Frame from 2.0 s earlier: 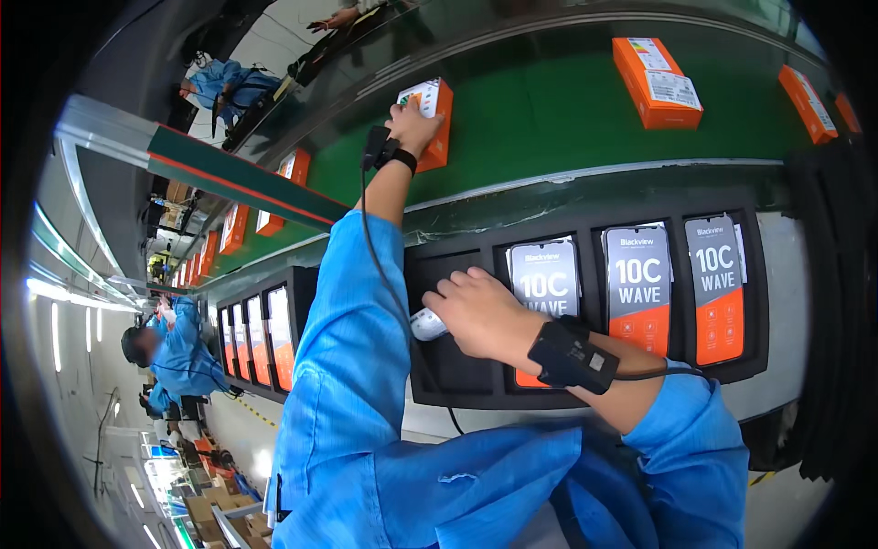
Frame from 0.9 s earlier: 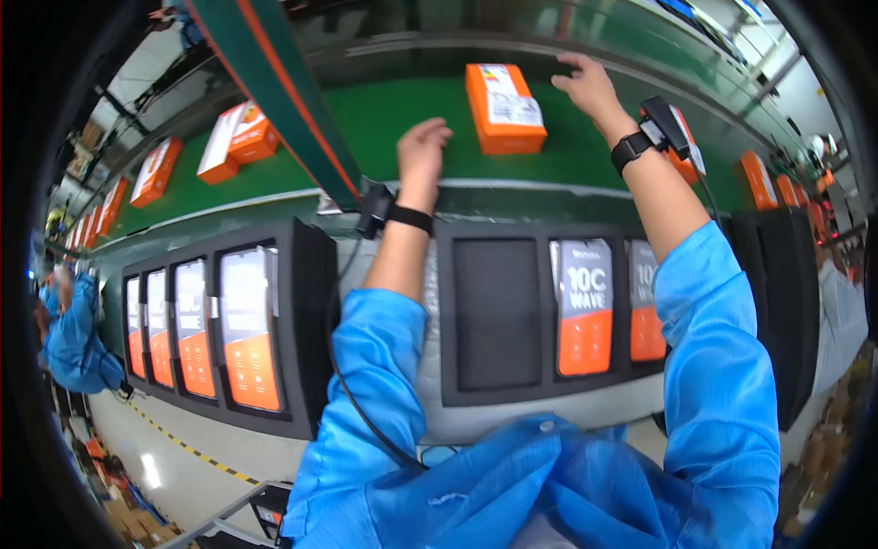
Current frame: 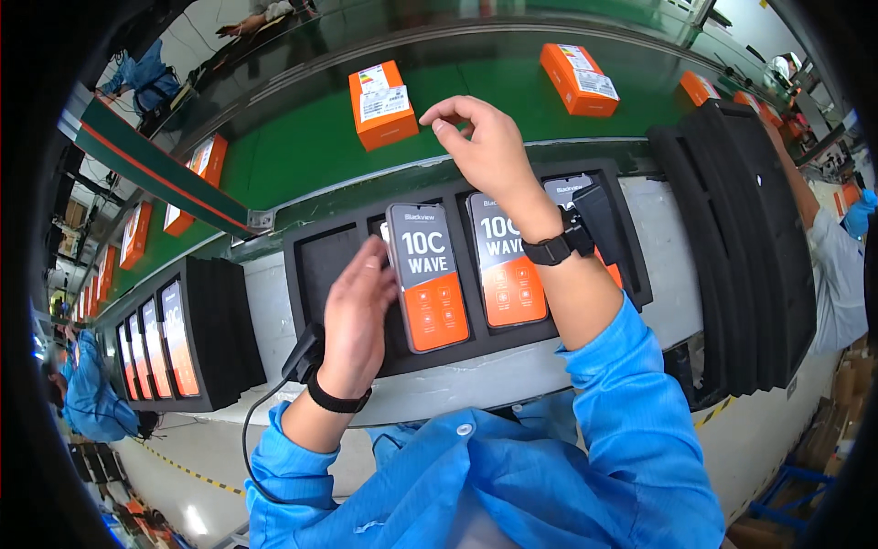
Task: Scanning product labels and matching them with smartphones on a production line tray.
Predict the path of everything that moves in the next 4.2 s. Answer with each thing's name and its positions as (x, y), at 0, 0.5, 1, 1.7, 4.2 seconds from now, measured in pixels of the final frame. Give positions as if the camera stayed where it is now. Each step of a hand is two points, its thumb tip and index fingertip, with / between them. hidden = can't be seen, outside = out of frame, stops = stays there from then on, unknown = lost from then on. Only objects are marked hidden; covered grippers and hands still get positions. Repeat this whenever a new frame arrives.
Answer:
10C Wave smartphone: (428, 276) (327, 260) (307, 258) (297, 271) (216, 163)
white barcode label: hidden (410, 240) (409, 259) (341, 233) hidden
left hand: (378, 259)/(393, 246) (294, 269)/(321, 252) (276, 271)/(297, 251) (268, 288)/(288, 267) (195, 155)/(197, 162)
right hand: (440, 126)/(433, 123) (424, 221)/(420, 203) (437, 263)/(426, 228) (359, 235)/(356, 208) unknown

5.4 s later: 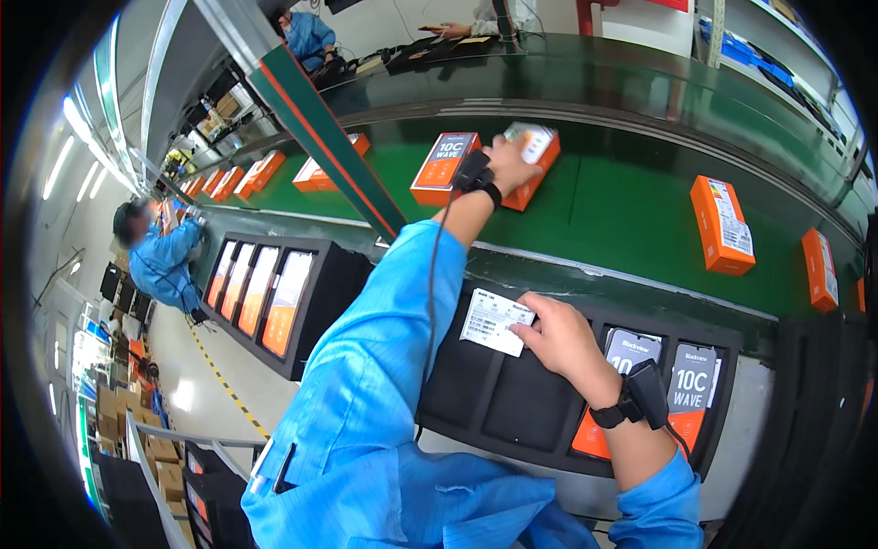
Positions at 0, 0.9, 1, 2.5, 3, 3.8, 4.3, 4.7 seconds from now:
white barcode label: (497, 321) (490, 318) (496, 314) (532, 216) stops
orange phone box: (530, 162) (473, 165) (476, 160) (497, 177) (553, 208) stops
10C Wave smartphone: (620, 384) (620, 384) (620, 384) (620, 384) (604, 394) (614, 383) (560, 321) (514, 280)
white barcode label: hidden hidden hidden hidden hidden (595, 339) (606, 355) (602, 363)
left hand: (538, 174)/(521, 137) (474, 163)/(467, 138) (472, 152)/(473, 136) (512, 196)/(507, 168) (598, 393)/(608, 367) (605, 366)/(611, 373) (536, 298)/(562, 295) (487, 264)/(510, 255)
right hand: (516, 328)/(524, 314) (513, 328)/(520, 308) (517, 325)/(524, 304) (590, 166)/(603, 162) (692, 423)/(694, 406) (755, 435)/(748, 411) (619, 366)/(624, 336) (606, 396)/(617, 361)

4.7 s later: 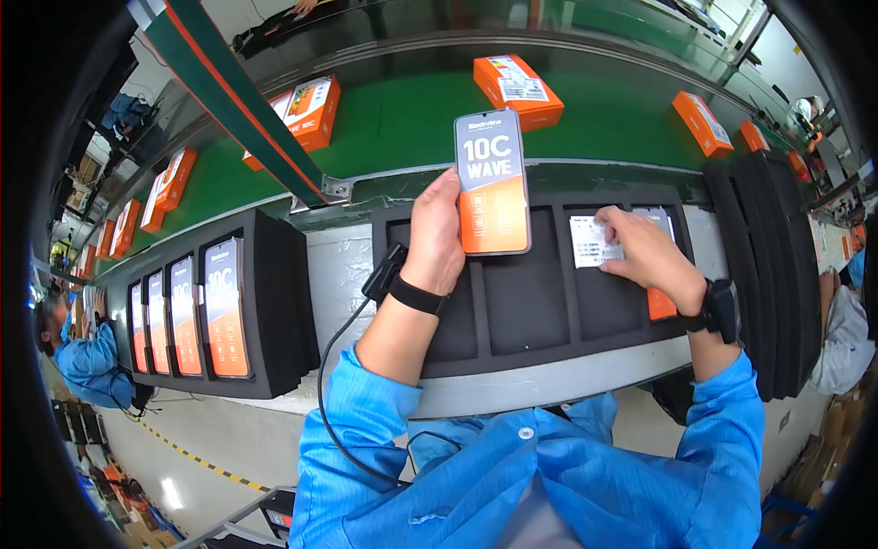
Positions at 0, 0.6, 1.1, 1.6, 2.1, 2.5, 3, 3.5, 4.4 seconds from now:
10C Wave smartphone: (491, 183) (484, 178) (485, 176) (320, 75) (303, 109) (324, 110) (323, 108) hidden hidden
white barcode label: (594, 240) (596, 245) (605, 243) (539, 173) (524, 176) (514, 179) (500, 178) (497, 184) (428, 83)
orange phone box: (313, 111) (313, 111) (313, 111) (313, 111) (313, 111) (313, 111) (398, 89) (344, 90) (429, 100)
black foam tray: (556, 277) (556, 277) (556, 277) (518, 262) (501, 291) (507, 280) (505, 259) (497, 264) (533, 267)
left hand: (457, 174)/(476, 162) (448, 170)/(468, 157) (455, 158)/(479, 148) (297, 64)/(296, 68) (278, 103)/(275, 108) (296, 99)/(291, 109) (403, 111)/(389, 84) (345, 101)/(339, 76) (359, 128)/(349, 113)
right hand: (608, 271)/(606, 235) (611, 269)/(609, 225) (622, 251)/(622, 218) (548, 178)/(542, 177) unknown

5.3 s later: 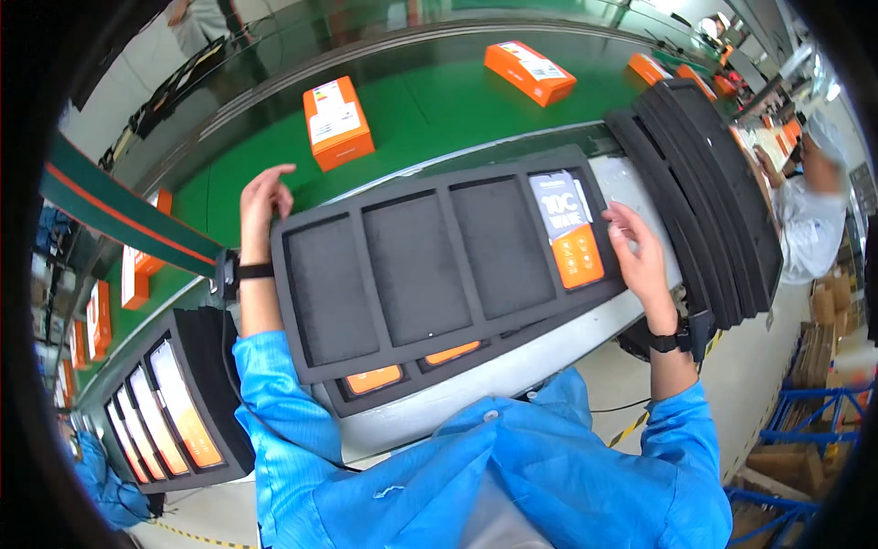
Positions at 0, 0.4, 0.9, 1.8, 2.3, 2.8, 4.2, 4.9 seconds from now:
10C Wave smartphone: (567, 229) (561, 234) (557, 224) (463, 249) (380, 216) (421, 227) (426, 229) (282, 104)
white barcode label: hidden hidden (520, 216) (545, 222) (463, 112) (455, 99) (586, 181) (475, 117)
black foam tray: (453, 264) (431, 283) stops
left hand: (273, 171)/(290, 170) (266, 229)/(297, 211) (471, 241)/(491, 227) (436, 242)/(460, 228) (369, 202)/(392, 183) (406, 203)/(427, 199) (475, 246)/(437, 199) (331, 109)/(311, 109)
right hand: (615, 230)/(616, 204) (592, 228)/(594, 212) (586, 223)/(566, 229) (561, 232)/(554, 197) (482, 117)/(472, 115) (470, 119)/(445, 121) (615, 185)/(594, 166) (497, 120)/(490, 121)

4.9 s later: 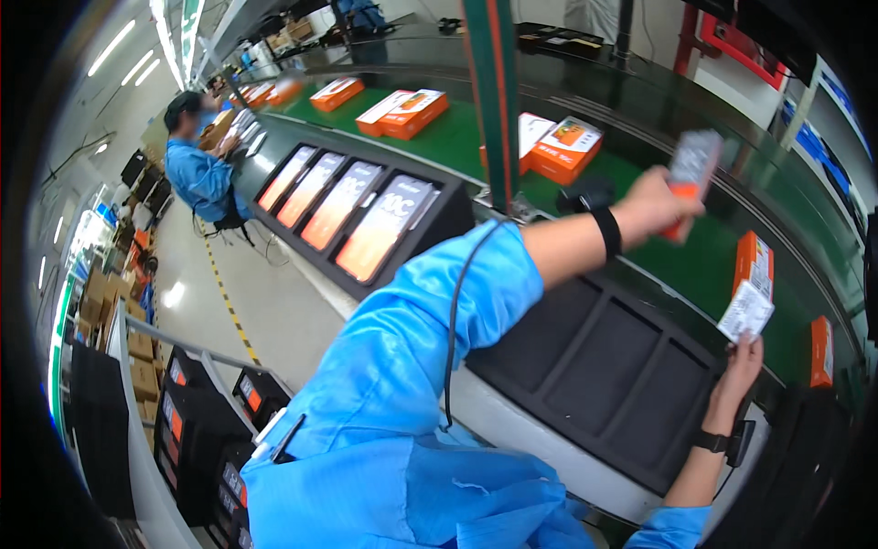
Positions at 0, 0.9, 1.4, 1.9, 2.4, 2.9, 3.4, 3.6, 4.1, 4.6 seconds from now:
10C Wave smartphone: (690, 181) (546, 139) (582, 145) (572, 155) (572, 155) hidden hidden hidden hidden hidden
white barcode label: (745, 313) (740, 311) (734, 314) (726, 296) (730, 308) (732, 305) (733, 305) (731, 308) (697, 250) (649, 212)
orange phone box: (565, 148) (565, 148) (565, 148) (609, 160) (641, 184) (596, 152) (598, 169) (601, 173) (623, 194) (643, 209)
left hand: (692, 209)/(675, 189) (544, 158)/(523, 141) (582, 161)/(563, 151) (633, 201)/(624, 179) (653, 208)/(647, 166) (605, 174)/(601, 140) (608, 199)/(603, 161) (608, 199)/(604, 165) (605, 182)/(601, 172) (639, 197)/(639, 174)
right hand: (752, 329)/(747, 324) (737, 326)/(728, 327) (736, 334)/(732, 324) (734, 326)/(729, 316) (733, 324)/(724, 318) (731, 318)/(722, 317) (733, 320)/(723, 318) (730, 323)/(721, 324) (712, 266)/(712, 253) (661, 214)/(666, 198)

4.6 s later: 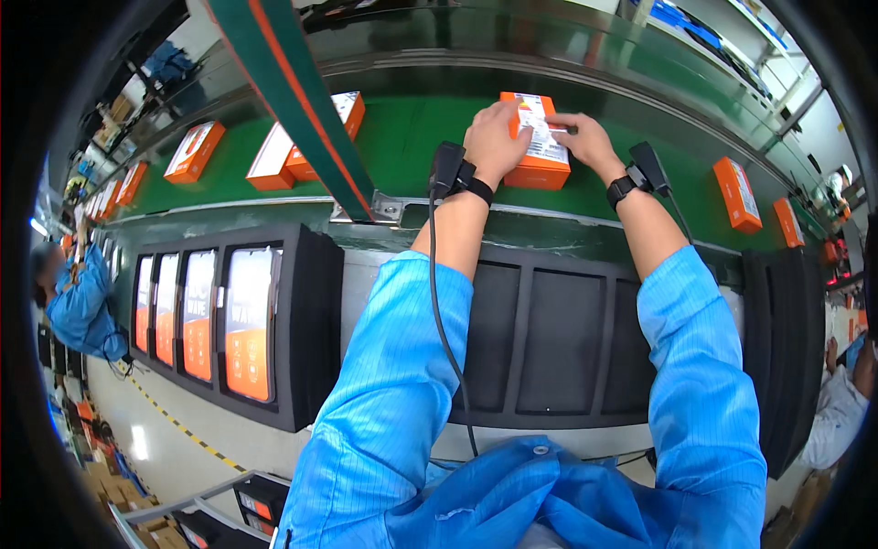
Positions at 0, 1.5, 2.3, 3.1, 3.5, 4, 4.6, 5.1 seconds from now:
white barcode label: (545, 141) (620, 151) stops
orange phone box: (534, 140) (599, 149) stops
10C Wave smartphone: hidden (466, 336) (468, 327) (403, 83) (344, 103) (347, 126) (379, 128) hidden
orange phone box: (343, 117) (343, 117) (343, 117) (343, 117) (343, 117) (343, 117) (510, 118) (561, 85)
left hand: (528, 130)/(518, 104) (455, 349)/(436, 308) (446, 330)/(450, 312) (381, 71)/(382, 69) (324, 92)/(321, 95) (332, 115)/(323, 121) (470, 126)/(431, 97) (480, 99)/(456, 57)

